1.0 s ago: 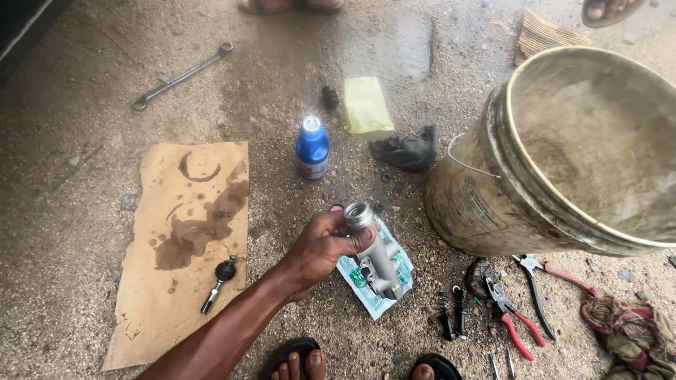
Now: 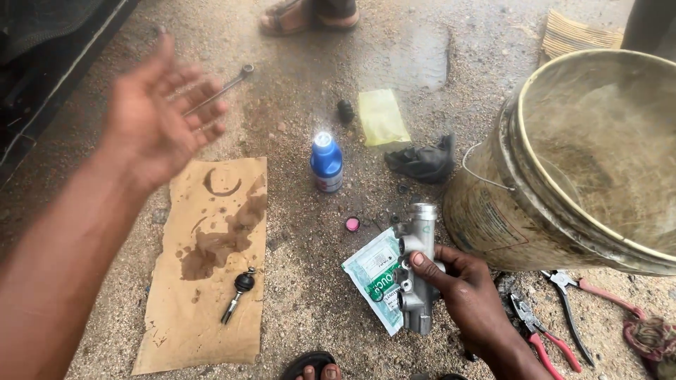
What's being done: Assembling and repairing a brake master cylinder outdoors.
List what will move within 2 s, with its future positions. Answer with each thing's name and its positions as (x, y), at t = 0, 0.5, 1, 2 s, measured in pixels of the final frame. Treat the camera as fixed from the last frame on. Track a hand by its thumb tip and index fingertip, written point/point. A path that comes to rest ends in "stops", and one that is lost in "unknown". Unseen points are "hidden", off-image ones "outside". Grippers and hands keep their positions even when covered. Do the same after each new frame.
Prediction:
silver metal brake master cylinder body: (419, 270) (419, 284) (427, 285) (426, 281)
left hand: (177, 45)/(205, 72) outside unknown
right hand: (416, 264)/(408, 266) (414, 266)/(408, 279) (423, 271)/(416, 285) (424, 264)/(416, 283)

